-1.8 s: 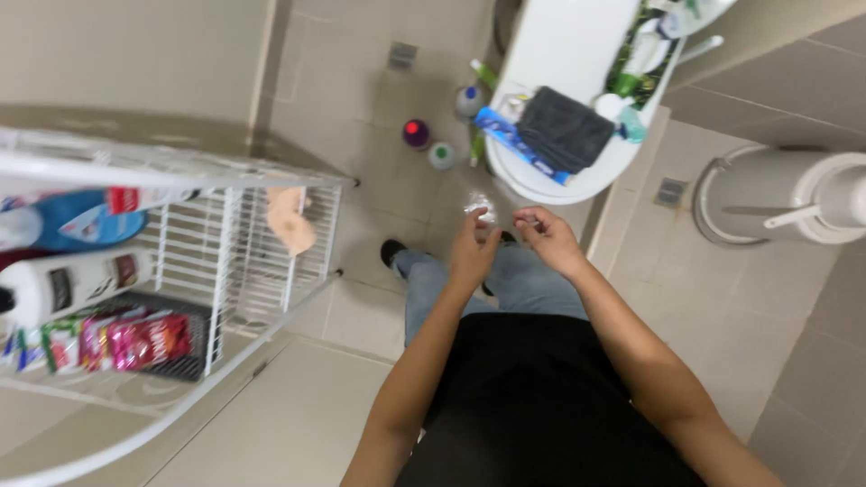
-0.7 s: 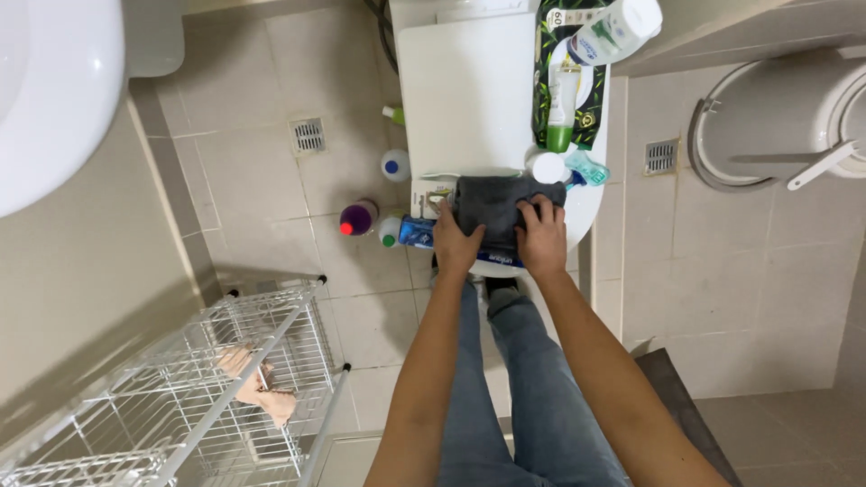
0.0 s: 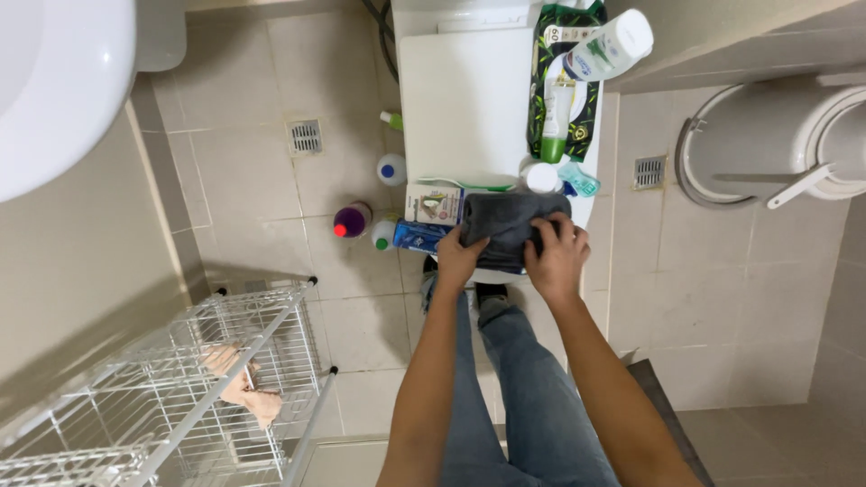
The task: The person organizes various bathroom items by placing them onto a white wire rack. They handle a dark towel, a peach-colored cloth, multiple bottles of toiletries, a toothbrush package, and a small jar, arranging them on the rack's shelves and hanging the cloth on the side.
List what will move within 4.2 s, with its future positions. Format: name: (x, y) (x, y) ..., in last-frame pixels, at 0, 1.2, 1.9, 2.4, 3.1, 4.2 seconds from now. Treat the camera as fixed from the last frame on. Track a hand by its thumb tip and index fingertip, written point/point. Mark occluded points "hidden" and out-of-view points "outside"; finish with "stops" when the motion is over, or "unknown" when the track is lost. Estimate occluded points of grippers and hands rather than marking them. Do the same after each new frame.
dark gray folded towel: (511, 227) outside outside outside outside outside
left hand: (488, 238)/(477, 231) outside outside outside outside outside
right hand: (528, 248)/(533, 227) outside/(379, 441) outside outside outside outside

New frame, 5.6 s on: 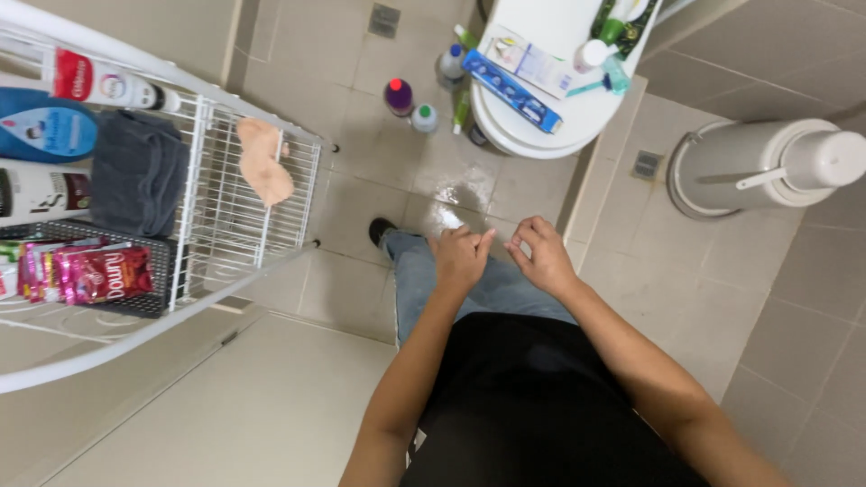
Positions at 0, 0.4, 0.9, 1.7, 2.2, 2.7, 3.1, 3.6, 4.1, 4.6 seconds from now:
purple bottle with red cap: (398, 95) (398, 95) (398, 95) (398, 95) (398, 95) (395, 87) (385, 88) (354, 139) (317, 178) (294, 200)
white bottle with blue cap: (452, 61) (452, 61) (452, 61) (452, 61) (452, 61) (447, 61) (423, 60) (371, 98) (335, 148) (294, 161)
left hand: (493, 236)/(481, 252) (493, 249)/(490, 240) (403, 194)/(403, 188) (407, 88)/(406, 85) (394, 83)/(391, 70) (398, 90)/(393, 76) (385, 94)/(379, 84) (358, 145)/(346, 139) (324, 190)/(310, 188) (300, 203)/(288, 205)
right hand: (508, 248)/(518, 248) (511, 244)/(522, 251) (420, 181)/(427, 177) (423, 83)/(429, 77) (435, 64)/(448, 46) (449, 59)/(456, 45) (427, 64)/(430, 54) (376, 101)/(373, 91) (335, 147)/(330, 139) (292, 164)/(289, 157)

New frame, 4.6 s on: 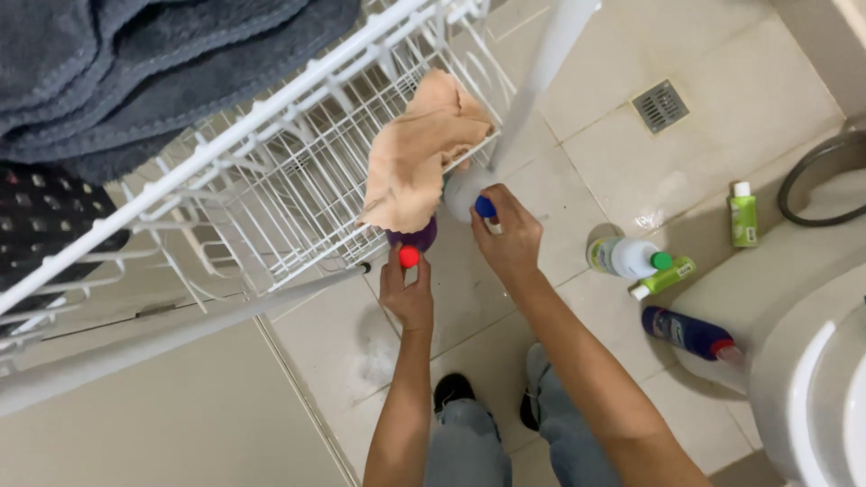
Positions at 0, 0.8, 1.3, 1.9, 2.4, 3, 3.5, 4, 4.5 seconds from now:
purple bottle with red cap: (411, 238) hidden hidden hidden hidden (431, 198) stops
white bottle with blue cap: (470, 195) (465, 180) (457, 175) hidden hidden (447, 171) stops
small green bottle with white cap: (743, 216) (743, 216) (743, 216) (743, 216) (743, 216) (743, 216) (743, 216) (743, 216) (720, 217)
left hand: (418, 254)/(401, 244) (418, 220)/(404, 204) (406, 208)/(380, 193) (398, 193)/(373, 177) (431, 215)/(393, 208) (519, 232)/(511, 203) (678, 204)/(690, 169) (699, 209)/(717, 179) (694, 209)/(708, 182)
right hand: (473, 204)/(482, 192) (455, 182)/(469, 177) (446, 178)/(464, 171) (445, 158)/(452, 151) (440, 160)/(439, 157) (531, 229)/(524, 207) (748, 217)/(766, 202) (731, 231)/(766, 216) (711, 231)/(739, 234)

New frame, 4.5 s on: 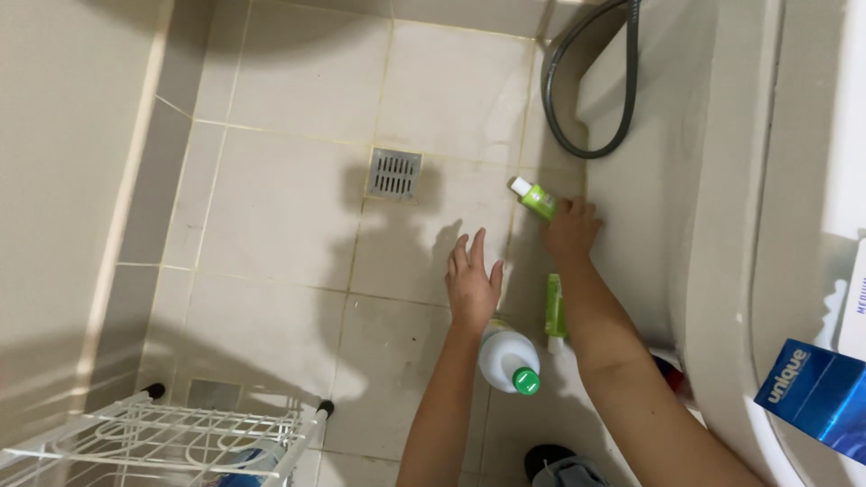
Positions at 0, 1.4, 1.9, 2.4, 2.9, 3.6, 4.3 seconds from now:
small green bottle with white cap: (537, 200) (454, 303) outside outside hidden outside outside
small green bottle with white cap: (555, 311) (561, 319) outside outside hidden outside outside
left hand: (500, 263)/(482, 231) (472, 319)/(438, 294) outside outside unknown
right hand: (543, 222)/(566, 202) (560, 332)/(561, 328) outside/(531, 486) outside outside outside unknown

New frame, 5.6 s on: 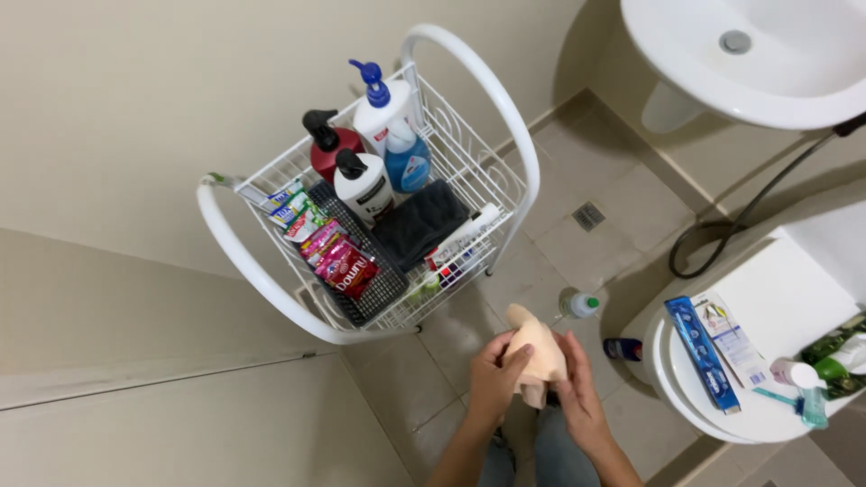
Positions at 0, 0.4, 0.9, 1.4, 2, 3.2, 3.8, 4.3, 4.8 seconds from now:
small green bottle with white cap: (428, 281) (428, 281) (428, 281) (428, 281) (428, 281) (428, 281) (426, 278) (435, 274) (448, 267)
peach-colored cloth: (533, 354) (566, 213) (477, 73) (445, 49) (468, 73) hidden hidden hidden hidden
left hand: (527, 354)/(522, 335) (556, 230)/(543, 210) (474, 131)/(433, 130) (466, 169)/(446, 163) (487, 240)/(478, 231) (451, 352)/(453, 348) (442, 323)/(436, 318) (445, 314)/(436, 308) (464, 292)/(442, 276)
right hand: (558, 381)/(568, 334) (575, 234)/(593, 192) (489, 113)/(478, 69) (455, 121)/(433, 92) (510, 197)/(507, 168) (491, 343)/(485, 329) (427, 291)/(432, 274) (434, 281)/(430, 271) (456, 269)/(440, 261)

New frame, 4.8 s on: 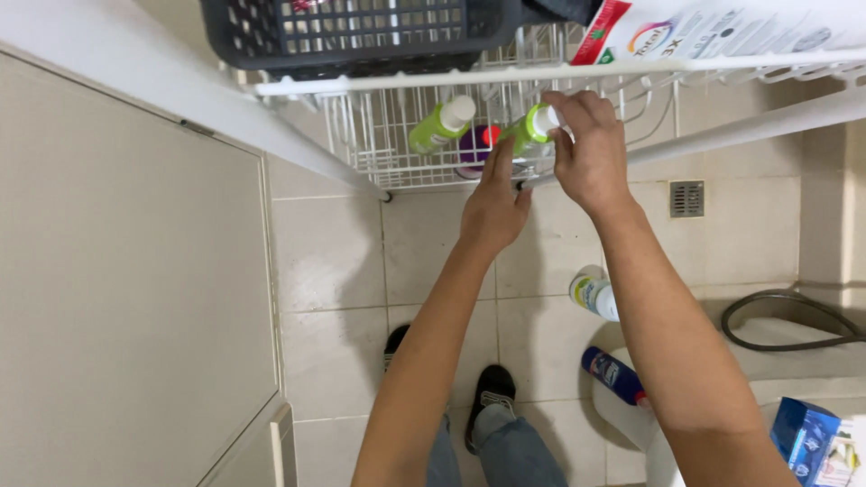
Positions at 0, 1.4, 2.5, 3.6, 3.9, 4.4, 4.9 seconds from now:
small green bottle with white cap: (442, 124) (493, 134) (579, 123) stops
small green bottle with white cap: (530, 130) (616, 115) stops
left hand: (524, 194)/(509, 139) (462, 147)/(459, 133) (563, 147)/(544, 108) (635, 328)/(637, 301) (655, 397)/(652, 369) (649, 380)/(651, 359) (635, 336)/(632, 320)
right hand: (560, 139)/(547, 97) (515, 177)/(514, 147) (563, 179)/(590, 126) (629, 340)/(628, 323) (673, 406)/(671, 394) (665, 393)/(669, 389) (627, 315)/(650, 310)

